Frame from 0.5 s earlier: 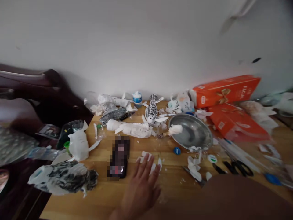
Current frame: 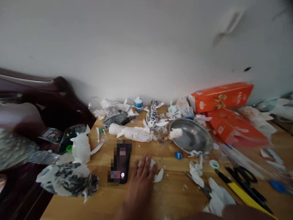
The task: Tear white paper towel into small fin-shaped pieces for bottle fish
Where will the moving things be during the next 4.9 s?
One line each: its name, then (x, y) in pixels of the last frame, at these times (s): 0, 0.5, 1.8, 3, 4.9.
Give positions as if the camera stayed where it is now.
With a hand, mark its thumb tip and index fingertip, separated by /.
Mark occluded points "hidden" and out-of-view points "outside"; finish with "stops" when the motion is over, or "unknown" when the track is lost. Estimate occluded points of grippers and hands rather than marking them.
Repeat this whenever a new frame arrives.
clear plastic bottle with blue label: (139, 105) (139, 105) (144, 145) (155, 156) (169, 168)
left hand: (147, 173)/(156, 163) (142, 170)/(150, 160) (131, 152)/(135, 141) (148, 178)/(141, 149) (163, 188)/(154, 158)

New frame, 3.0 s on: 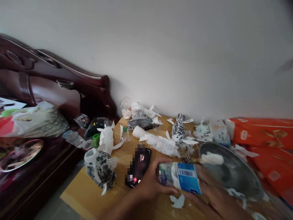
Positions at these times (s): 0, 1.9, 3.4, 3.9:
clear plastic bottle with blue label: (181, 177) (199, 197) (197, 202) (197, 204)
left hand: (179, 202)/(169, 164) outside/(181, 179) (193, 213)/(185, 186) (195, 215)/(186, 188)

